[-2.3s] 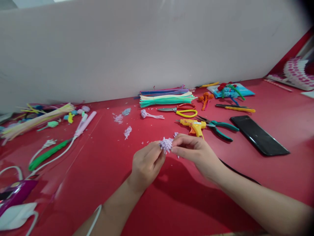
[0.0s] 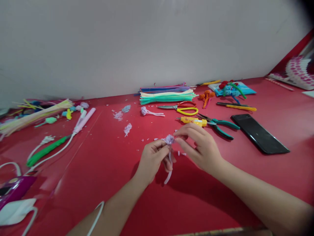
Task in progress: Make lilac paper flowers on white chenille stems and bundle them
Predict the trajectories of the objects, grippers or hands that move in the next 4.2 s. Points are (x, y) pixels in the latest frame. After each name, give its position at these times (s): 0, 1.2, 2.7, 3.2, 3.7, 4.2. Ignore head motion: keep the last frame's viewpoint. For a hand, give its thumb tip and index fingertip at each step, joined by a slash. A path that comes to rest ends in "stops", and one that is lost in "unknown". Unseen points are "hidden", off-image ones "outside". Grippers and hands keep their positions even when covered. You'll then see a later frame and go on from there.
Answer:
lilac flower on white chenille stem: (169, 142) (157, 132) (159, 135) stops
yellow hot glue gun: (195, 122) (194, 117) (190, 150) stops
left hand: (171, 145)/(171, 153) (159, 135)/(163, 139) (160, 138)/(161, 145) stops
right hand: (179, 139)/(175, 140) (195, 123)/(193, 124) (181, 157)/(187, 157) (181, 156)/(187, 157) (181, 157)/(190, 158) (181, 157)/(192, 158)

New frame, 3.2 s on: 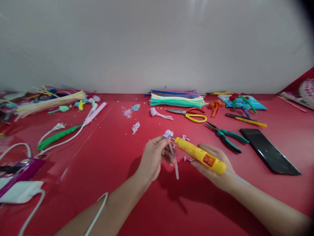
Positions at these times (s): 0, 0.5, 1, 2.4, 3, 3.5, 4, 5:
lilac flower on white chenille stem: (169, 137) (169, 137) (169, 137) (169, 136) (170, 137) (174, 141) (179, 146) (180, 145)
yellow hot glue gun: (202, 156) (201, 156) (201, 156) (204, 132) stops
left hand: (170, 140)/(171, 146) (170, 140)/(171, 146) (170, 140)/(171, 146) (169, 139)/(172, 145) (172, 140)/(173, 147) (175, 144)/(177, 151) (181, 150)/(182, 157) (177, 151)/(181, 158)
right hand: (191, 160)/(196, 163) (190, 161)/(198, 164) (190, 161)/(201, 164) (201, 135)/(210, 145) (188, 141)/(187, 144) (191, 141)/(187, 142) (186, 146)/(183, 147) (194, 150)/(193, 150)

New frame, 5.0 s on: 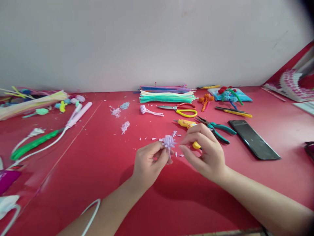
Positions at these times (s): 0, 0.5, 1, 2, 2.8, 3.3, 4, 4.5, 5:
lilac flower on white chenille stem: (169, 142) (168, 146) (169, 147) (169, 147) (169, 147) (167, 146) (169, 143) (159, 132) (154, 132)
yellow hot glue gun: (189, 125) (189, 125) (189, 125) (189, 125) (189, 125) (189, 125) (189, 125) (190, 127) (198, 115)
left hand: (166, 149)/(171, 156) (162, 150)/(170, 149) (162, 152)/(168, 151) (163, 152)/(167, 157) (162, 152)/(167, 158) (163, 150)/(169, 153) (162, 146)/(168, 146) (160, 137)/(163, 143) (157, 135)/(158, 140)
right hand: (182, 147)/(181, 147) (174, 151)/(176, 152) (175, 151)/(178, 154) (176, 149)/(179, 153) (175, 150)/(178, 153) (182, 141)/(187, 144) (183, 137)/(181, 142) (190, 130)/(196, 136) (190, 133)/(190, 126)

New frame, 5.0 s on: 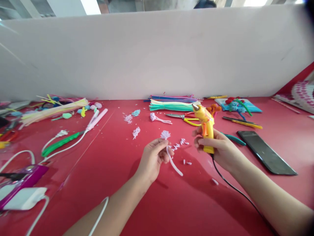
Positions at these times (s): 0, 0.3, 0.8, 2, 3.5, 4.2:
yellow hot glue gun: (207, 125) (206, 130) (196, 145) (194, 145) (192, 148) (198, 131)
right hand: (200, 141)/(199, 134) (197, 142)/(196, 140) (189, 153)/(190, 154) (188, 152)/(192, 158) (186, 154)/(191, 157) (196, 137)/(204, 144)

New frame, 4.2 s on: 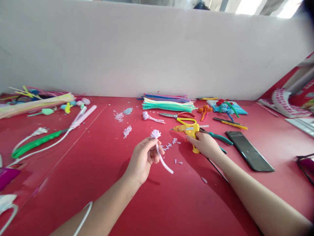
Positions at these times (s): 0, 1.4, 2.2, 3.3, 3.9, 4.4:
lilac flower on white chenille stem: (156, 137) (170, 148) (171, 149) (169, 154) (171, 153) (173, 152)
left hand: (157, 141)/(159, 145) (170, 151)/(171, 157) (172, 153)/(173, 161) (165, 156)/(172, 148) (173, 153)/(178, 146) (174, 151)/(177, 146)
right hand: (188, 137)/(195, 144) (178, 148)/(177, 149) (180, 149)/(177, 150) (177, 154)/(178, 158) (179, 153)/(179, 157) (180, 152)/(179, 158)

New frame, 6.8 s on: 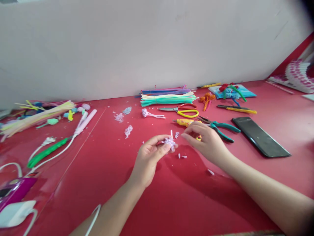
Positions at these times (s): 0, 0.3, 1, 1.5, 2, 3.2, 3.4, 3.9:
lilac flower on white chenille stem: (170, 144) (169, 140) (159, 136) (155, 136) (166, 146) (173, 154) stops
yellow hot glue gun: (189, 124) (191, 126) (198, 120) (194, 141) (195, 137) (187, 146) (186, 149) (186, 149)
left hand: (169, 144)/(170, 139) (167, 144)/(167, 136) (154, 135)/(156, 132) (149, 133)/(150, 136) (161, 140)/(164, 141) (171, 147)/(174, 151) stops
right hand: (184, 135)/(186, 139) (191, 130)/(200, 134) (193, 131)/(192, 127) (187, 151)/(188, 150) (182, 149)/(184, 145) (181, 151)/(178, 146) (180, 153)/(178, 148) (179, 154)/(179, 148)

